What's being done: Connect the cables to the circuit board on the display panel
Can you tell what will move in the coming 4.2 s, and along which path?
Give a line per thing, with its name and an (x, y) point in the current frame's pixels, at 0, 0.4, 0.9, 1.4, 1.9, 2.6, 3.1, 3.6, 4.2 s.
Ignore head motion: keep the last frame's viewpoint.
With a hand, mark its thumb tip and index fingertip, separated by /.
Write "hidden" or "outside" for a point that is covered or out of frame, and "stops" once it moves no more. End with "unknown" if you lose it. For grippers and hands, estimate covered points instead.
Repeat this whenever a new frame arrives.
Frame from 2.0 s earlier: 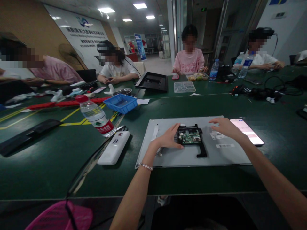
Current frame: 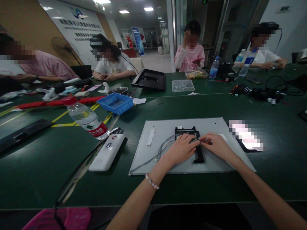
long white tape strip: (151, 137) (151, 137) (151, 137) hidden hidden (162, 145) (162, 145) (163, 146) (161, 144)
left hand: (195, 148)/(200, 143) (194, 146)/(197, 137) (189, 141)/(192, 134) (168, 127)/(169, 121) (152, 133)/(155, 128) (158, 134)/(160, 135) (158, 144)/(162, 138) (162, 151)/(164, 142) (167, 151)/(166, 142)
right hand: (203, 143)/(200, 142) (204, 138)/(201, 139) (204, 136)/(201, 137) (205, 136)/(202, 136) (205, 138)/(201, 137) (202, 138)/(197, 135) (165, 173)/(161, 156) (163, 186)/(161, 159) (206, 146)/(201, 140)

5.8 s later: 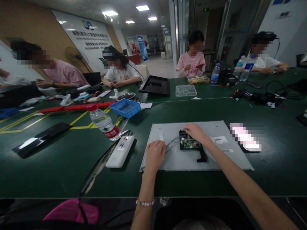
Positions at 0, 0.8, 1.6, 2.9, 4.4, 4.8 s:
small white tape piece: hidden (204, 128) hidden hidden (184, 129) (184, 129)
left hand: (164, 145)/(166, 144) (171, 132)/(173, 127) (190, 149)/(186, 126) (190, 148)/(184, 126) (198, 150)/(203, 142) (198, 148)/(203, 143)

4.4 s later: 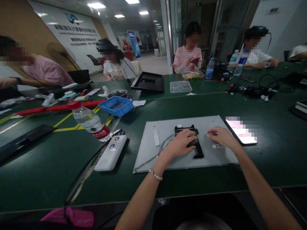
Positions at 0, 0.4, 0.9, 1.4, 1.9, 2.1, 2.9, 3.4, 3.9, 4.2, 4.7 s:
long white tape strip: (156, 137) (156, 137) (156, 137) (156, 137) (156, 137) (156, 137) (157, 139) (157, 139) (164, 139) (168, 145) (170, 147)
small white tape piece: (209, 135) (209, 136) (204, 135) (200, 137) (199, 136) (199, 136) (200, 136) (200, 139) stops
left hand: (195, 147)/(200, 138) (194, 145)/(199, 139) (195, 145)/(199, 139) (195, 145)/(200, 137) (194, 147)/(201, 141) (194, 146)/(200, 141) (180, 131)/(183, 124) (157, 135)/(160, 130) (159, 133)/(160, 132) (163, 136)/(166, 134) (171, 147)/(167, 146)
right hand: (210, 137)/(208, 134) (210, 136)/(209, 135) (206, 137)/(201, 132) (203, 138)/(199, 134) (201, 139)/(198, 131) (202, 139)/(199, 135) (203, 135)/(200, 133) stops

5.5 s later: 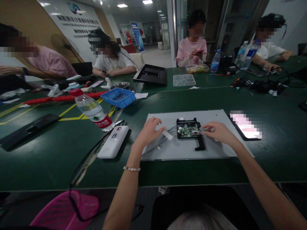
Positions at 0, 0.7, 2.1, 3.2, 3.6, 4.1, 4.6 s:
long white tape strip: (167, 135) (170, 140) (156, 132) (155, 130) stops
small white tape piece: (181, 119) (181, 119) hidden (203, 115) hidden hidden hidden
small white tape piece: (201, 131) (218, 126) hidden hidden hidden hidden hidden
left hand: (164, 128)/(163, 126) (166, 132)/(165, 131) (156, 124)/(158, 117) (187, 133)/(184, 116) stops
right hand: (205, 132)/(202, 129) (220, 123)/(220, 125) (204, 117)/(201, 116) (205, 119)/(202, 117) (208, 117)/(205, 116) (206, 117)/(202, 116) (193, 120)/(190, 121)

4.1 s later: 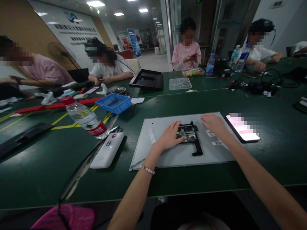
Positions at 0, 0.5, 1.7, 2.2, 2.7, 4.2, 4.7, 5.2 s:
small white tape piece: hidden hidden hidden hidden hidden (211, 130) (212, 130) (201, 135)
right hand: (204, 120)/(200, 120) (190, 124)/(187, 126) (189, 126)/(185, 126) (189, 126)/(186, 128) (190, 126)/(187, 127) (216, 131)/(211, 129) (215, 131)/(213, 131) (204, 135)/(202, 135)

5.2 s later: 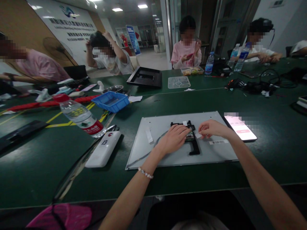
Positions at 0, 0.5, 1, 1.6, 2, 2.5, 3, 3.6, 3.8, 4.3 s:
long white tape strip: (149, 135) (149, 135) (149, 135) (149, 135) (149, 135) (151, 136) (162, 139) (160, 141) (160, 141) (162, 144)
left hand: (185, 138)/(192, 131) (187, 138)/(192, 132) (192, 144)/(197, 137) (190, 143)/(196, 134) (153, 124)/(154, 116) (148, 129)/(148, 129) (159, 132)/(159, 133) (160, 135)/(161, 133) (163, 142)/(163, 136) (163, 143)/(162, 137)
right hand: (201, 134)/(199, 134) (200, 134)/(198, 134) (197, 135)/(195, 135) (198, 128)/(197, 130) (195, 125)/(193, 127) (192, 127)/(190, 128) (186, 132)/(181, 129) (168, 163)/(162, 152) (168, 167)/(163, 154) (167, 168)/(165, 159)

